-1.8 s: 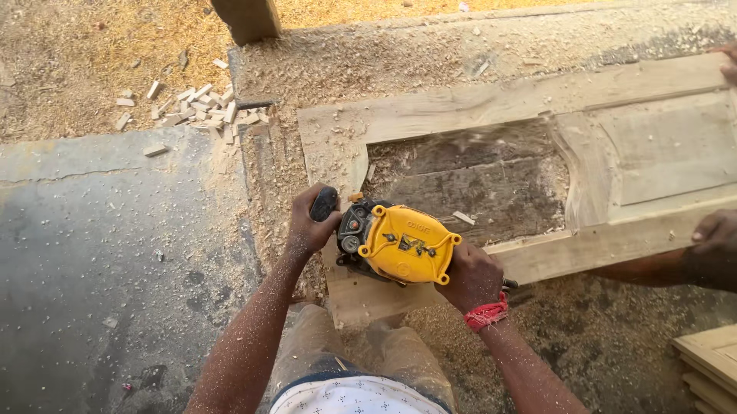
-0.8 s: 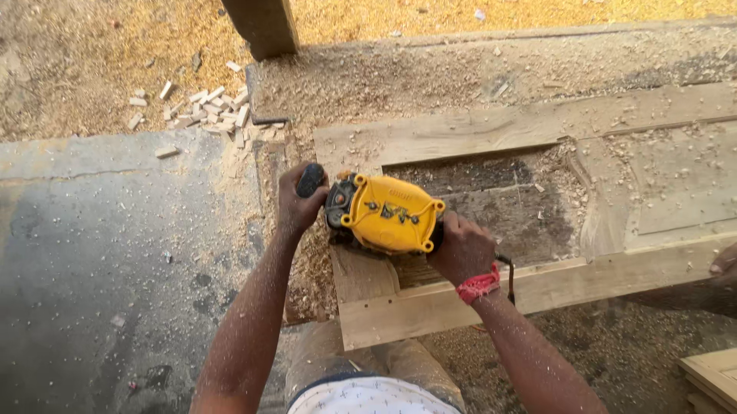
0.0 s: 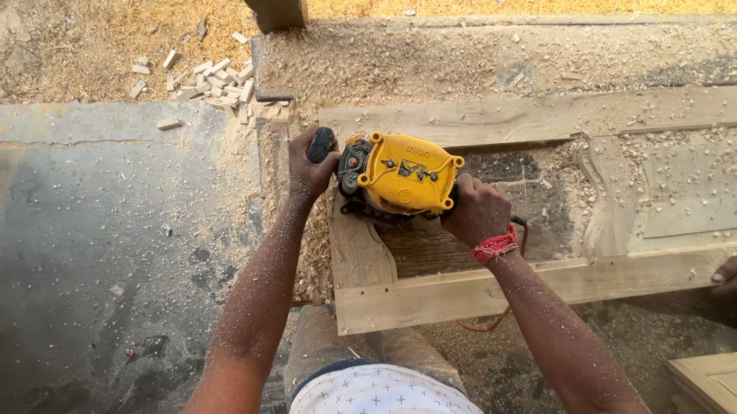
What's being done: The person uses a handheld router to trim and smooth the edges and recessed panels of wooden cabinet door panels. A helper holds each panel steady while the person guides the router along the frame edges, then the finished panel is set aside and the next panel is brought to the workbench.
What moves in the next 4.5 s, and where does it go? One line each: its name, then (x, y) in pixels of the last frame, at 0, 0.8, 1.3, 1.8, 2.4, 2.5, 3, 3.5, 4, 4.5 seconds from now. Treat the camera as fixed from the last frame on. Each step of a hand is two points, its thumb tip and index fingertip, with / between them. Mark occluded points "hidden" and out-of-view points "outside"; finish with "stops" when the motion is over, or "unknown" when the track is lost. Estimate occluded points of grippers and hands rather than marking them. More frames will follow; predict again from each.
yellow and black handheld router: (397, 178) (418, 104) (403, 80) (426, 61) (502, 59) (512, 59) (564, 59) (578, 68) (607, 68) (638, 68)
left hand: (338, 151)/(332, 146) (375, 60)/(371, 55) (386, 24)/(387, 23) (420, 5)/(422, 3) (497, 0)/outside outside outside (572, 10)/(572, 10) (600, 11)/(601, 10) (628, 14)/(627, 13)
right hand: (445, 198)/(463, 197) (447, 134)/(478, 131) (415, 119)/(438, 127) (437, 107)/(446, 116) (497, 111)/(515, 118) (508, 110)/(526, 117) (550, 107)/(566, 117) (568, 114)/(584, 123) (592, 114)/(613, 119) (622, 114)/(644, 117)

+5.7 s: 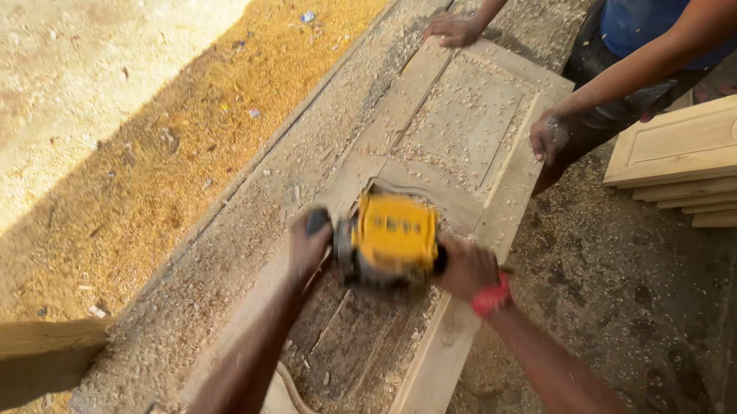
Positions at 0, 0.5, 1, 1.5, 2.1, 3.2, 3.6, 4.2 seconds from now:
yellow and black handheld router: (388, 239) outside hidden hidden hidden hidden hidden hidden
left hand: (330, 224)/(330, 210) outside unknown
right hand: (435, 264)/(442, 249) outside outside outside unknown

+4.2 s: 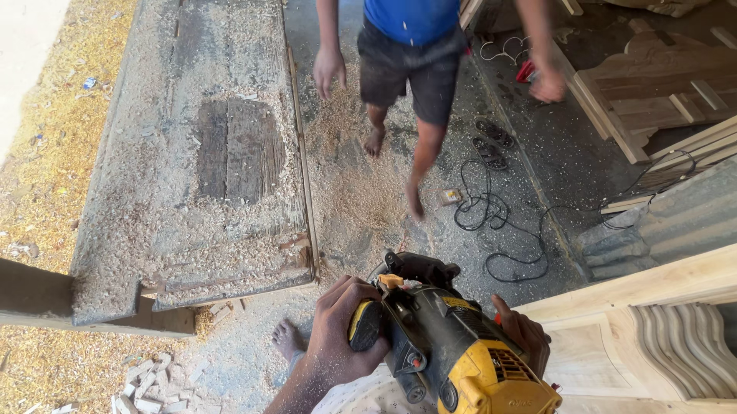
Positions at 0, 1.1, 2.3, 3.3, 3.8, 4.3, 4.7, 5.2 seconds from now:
yellow and black handheld router: (456, 340) (448, 342) (450, 333) (453, 331) (456, 334) (456, 336) (454, 339) (420, 292)
left hand: (379, 334)/(374, 303) (371, 335)/(365, 302) (372, 338)/(364, 303) (370, 345)/(364, 305) (371, 351)/(363, 311) (372, 352)/(363, 311) (371, 354)/(362, 315) (341, 300)/(328, 274)
right hand: (493, 323)/(498, 295) (484, 319)/(487, 290) (494, 316)/(489, 289) (497, 313)/(492, 286) (495, 314)/(491, 287) (493, 317)/(490, 288) (492, 322)/(490, 293) (459, 267)/(457, 236)

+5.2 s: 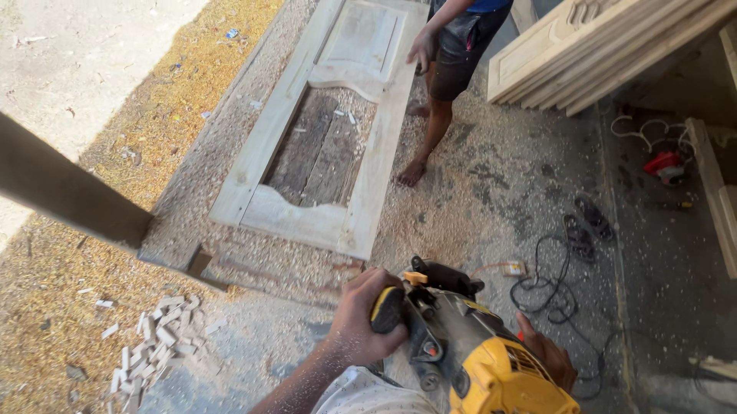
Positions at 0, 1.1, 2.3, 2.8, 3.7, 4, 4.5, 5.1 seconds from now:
yellow and black handheld router: (474, 347) (329, 78) (322, 71) (323, 66) (323, 65) (336, 64) (352, 60) (367, 63)
left hand: (399, 322)/(396, 291) (288, 71)/(285, 69) (282, 69)/(281, 70) (282, 64)/(281, 65) (284, 65)/(284, 67) (296, 63)/(295, 65) (311, 59)/(307, 56) (326, 62)/(324, 63)
right hand: (520, 337)/(530, 305) (361, 83)/(364, 72) (355, 83)/(362, 73) (356, 80)/(364, 69) (356, 74)/(366, 66) (369, 76)/(377, 67) (384, 73)/(390, 65) (398, 77)/(404, 66)

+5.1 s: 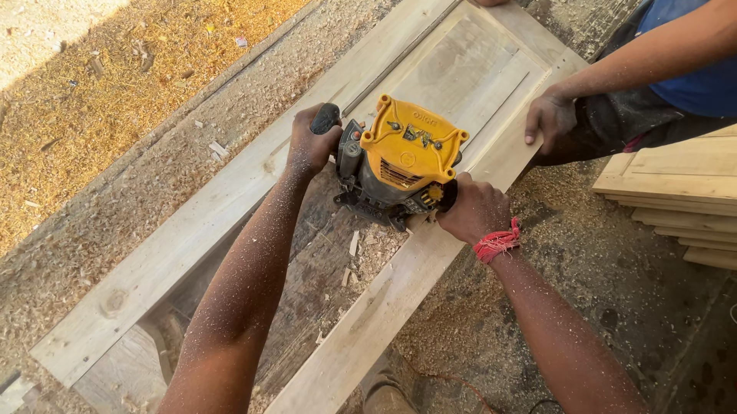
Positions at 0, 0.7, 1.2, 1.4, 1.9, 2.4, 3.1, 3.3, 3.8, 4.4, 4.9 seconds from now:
yellow and black handheld router: (401, 160) (412, 181) (421, 198) (427, 206) (440, 216) (433, 222) (409, 250) (401, 259) (392, 273) (369, 298) (347, 323)
left hand: (337, 129)/(335, 126) (346, 149)/(342, 146) (356, 164)/(351, 160) (362, 171)/(357, 166) (376, 178)/(371, 171) (374, 183)/(371, 175) (343, 216)/(340, 205) (335, 225)/(330, 214) (323, 239)/(317, 228) (295, 268)/(291, 258) (271, 294)/(266, 284)
right hand: (437, 207)/(459, 192) (451, 225)/(470, 208) (456, 243)/(476, 226) (455, 250)/(480, 233) (465, 263)/(489, 245) (464, 262)/(488, 254) (436, 291)/(461, 281) (432, 300)/(455, 288) (421, 313)/(448, 301) (397, 340)/(424, 323) (381, 360)/(406, 343)

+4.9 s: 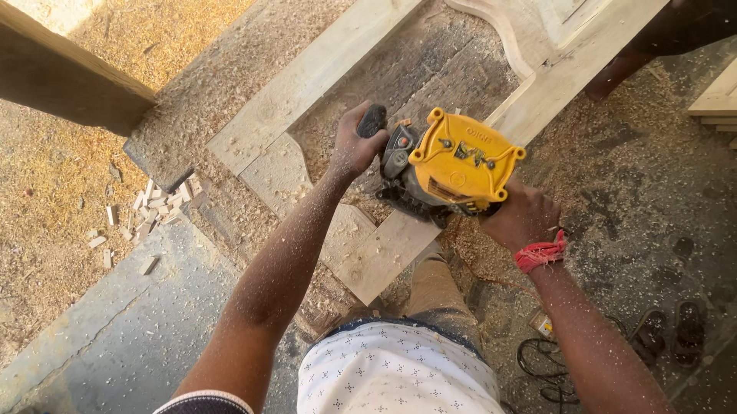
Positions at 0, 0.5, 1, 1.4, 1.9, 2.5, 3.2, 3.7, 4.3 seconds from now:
yellow and black handheld router: (451, 166) (428, 188) (401, 215) (403, 213) (403, 208) (353, 186) (321, 155) (314, 116) (293, 86)
left hand: (384, 134)/(379, 126) (358, 161)/(353, 152) (333, 185)/(332, 178) (334, 188)/(331, 177) (330, 196)/(322, 188) (283, 190)/(275, 184) (252, 166)/(247, 162) (246, 131)/(238, 128) (226, 96)/(219, 92)
right hand: (479, 204)/(505, 189) (458, 224)/(485, 208) (443, 245)/(466, 229) (434, 250)/(454, 233) (444, 219)/(460, 201) (397, 181)/(413, 161) (363, 155)/(385, 134) (355, 120)/(377, 100) (335, 99)/(362, 78)

